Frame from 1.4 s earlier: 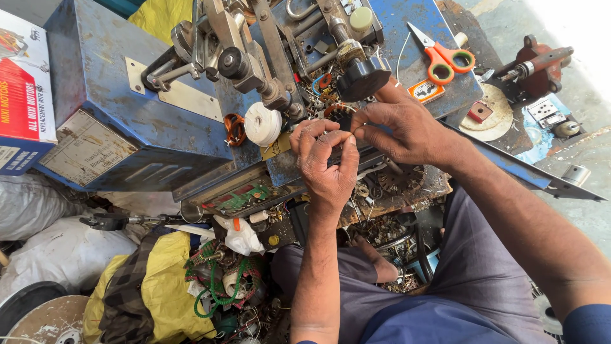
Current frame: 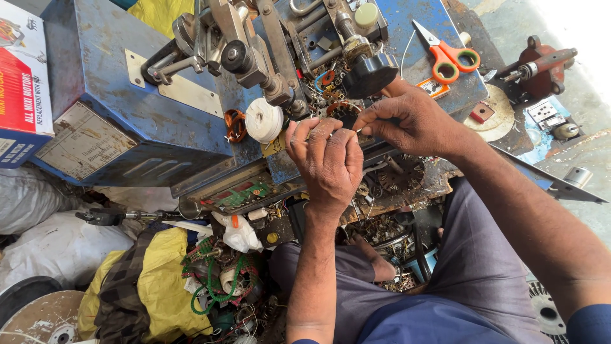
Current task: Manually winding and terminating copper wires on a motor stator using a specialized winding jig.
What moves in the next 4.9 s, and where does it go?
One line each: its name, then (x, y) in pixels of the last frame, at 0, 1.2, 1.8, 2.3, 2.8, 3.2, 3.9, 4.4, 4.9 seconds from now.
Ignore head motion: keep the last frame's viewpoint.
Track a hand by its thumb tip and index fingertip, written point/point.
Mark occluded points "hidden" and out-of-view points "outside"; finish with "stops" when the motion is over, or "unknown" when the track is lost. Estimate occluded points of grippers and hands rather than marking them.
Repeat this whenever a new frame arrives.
left hand: (354, 133)/(351, 133) (351, 135)/(346, 133) (351, 135)/(346, 130) (349, 140)/(344, 136) stops

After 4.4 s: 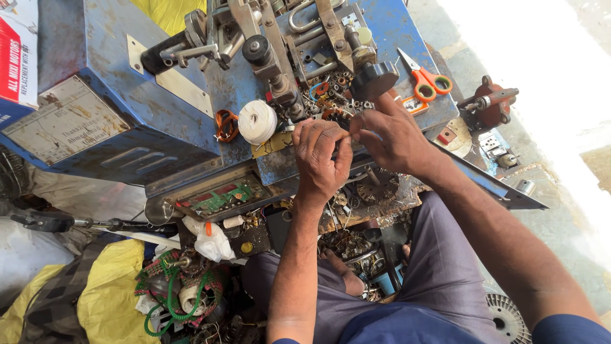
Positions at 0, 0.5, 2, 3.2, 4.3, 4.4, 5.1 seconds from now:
copper-wound motor stator: (336, 124) (341, 116) (342, 114) (340, 118) (348, 116) (356, 120) (351, 119)
left hand: (348, 136)/(345, 132) (349, 133)/(344, 130) (353, 129)/(349, 126) (351, 130)/(347, 128) (361, 119)/(356, 117) (356, 118)/(351, 117) (353, 118)/(350, 116)
right hand: (360, 138)/(358, 132) (363, 133)/(358, 124) (361, 130)/(361, 123) (359, 133)/(356, 127) (367, 122)/(364, 110) (365, 123)/(358, 110) (360, 119)/(356, 114)

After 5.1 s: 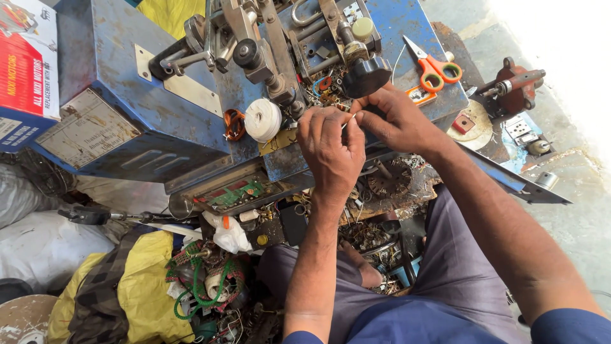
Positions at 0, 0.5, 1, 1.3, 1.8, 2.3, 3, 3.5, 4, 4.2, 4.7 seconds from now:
copper-wound motor stator: (348, 119) (344, 120) (339, 129) (339, 125) (334, 134) (340, 127) (346, 133) stops
left hand: (351, 118)/(347, 117) (354, 120)/(348, 118) (320, 142)/(314, 131) (348, 142)/(342, 135) (312, 160)/(297, 143) (305, 184)/(292, 170) (319, 193)/(293, 171) (335, 176)/(331, 168) (334, 153)/(323, 129) (349, 146)/(338, 120) (344, 141)/(333, 113)
right hand: (360, 118)/(357, 113) (362, 116)/(361, 110) (366, 116)/(359, 107) (359, 116)/(367, 111) (378, 105)/(382, 98) (348, 118)/(350, 102) (367, 150)/(361, 133) (357, 162)/(350, 163) (379, 169)/(381, 157) (373, 150)/(377, 144) (357, 145)/(361, 138)

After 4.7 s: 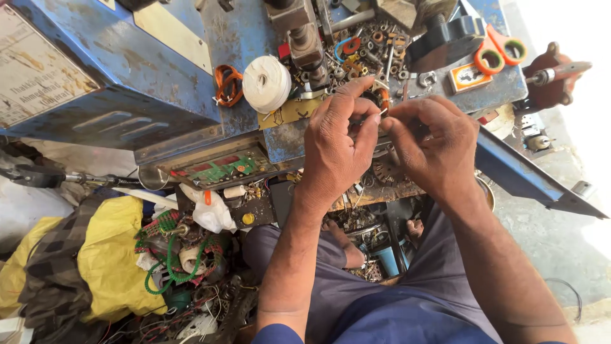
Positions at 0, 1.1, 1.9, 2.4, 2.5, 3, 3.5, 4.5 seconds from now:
left hand: (375, 116)/(370, 77) (384, 115)/(388, 90) (390, 109)/(389, 104) (387, 110)/(387, 107) (387, 109)/(388, 106) (387, 108)/(384, 107) (392, 109)/(388, 108) (389, 113)/(385, 109)
right hand: (389, 122)/(395, 114) (401, 108)/(401, 102) (430, 105)/(430, 102) (409, 112)/(410, 90) (402, 109)/(398, 99) (449, 106)/(446, 95) (402, 130)/(403, 122) (407, 107)/(406, 116)

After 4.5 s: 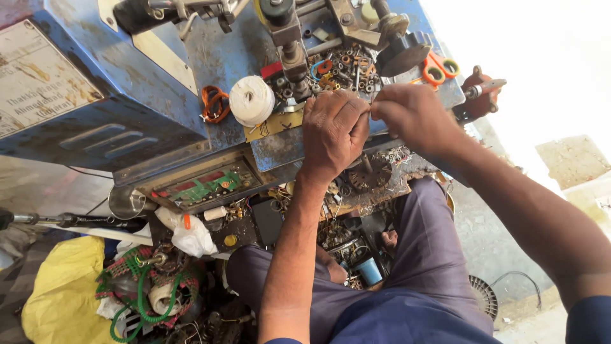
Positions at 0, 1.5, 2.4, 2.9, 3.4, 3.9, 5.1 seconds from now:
right hand: (378, 108)/(378, 117) (383, 103)/(378, 110) (381, 116)/(375, 111) (379, 123)/(375, 112) (384, 121)/(373, 104) (377, 113)/(375, 102) (376, 98)/(381, 104)

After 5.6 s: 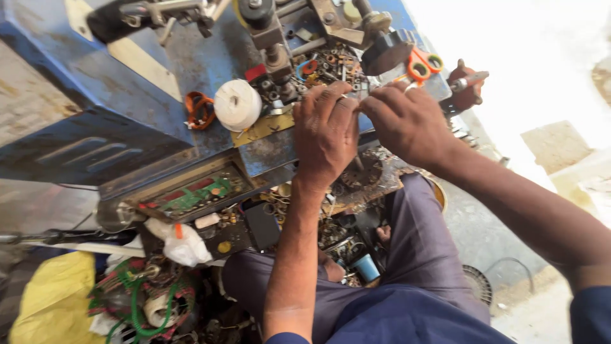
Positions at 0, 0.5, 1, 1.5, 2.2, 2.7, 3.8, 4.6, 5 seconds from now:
copper-wound motor stator: (340, 103) (339, 107) (345, 102) (336, 104) (324, 107) (324, 107) (324, 107) (326, 103) (327, 100)
orange-handled scissors: (420, 61) (420, 61) (420, 61) (418, 33) (389, 148) (372, 138) (391, 27) (404, 41) (404, 41)
left hand: (358, 111)/(355, 103) (359, 111)/(353, 107) (369, 113)/(369, 95) (373, 103)/(370, 88) (326, 104)/(323, 96) (325, 107)/(319, 100) (247, 66)/(248, 72) (342, 109)/(337, 108) (349, 102)/(347, 99)
right hand: (371, 116)/(364, 103) (387, 92)/(390, 114) (408, 80)/(414, 86) (422, 50)/(415, 35) (400, 172)/(357, 150) (384, 161)/(344, 136) (405, 35)/(404, 37) (357, 100)/(354, 97) (360, 95)/(359, 96)

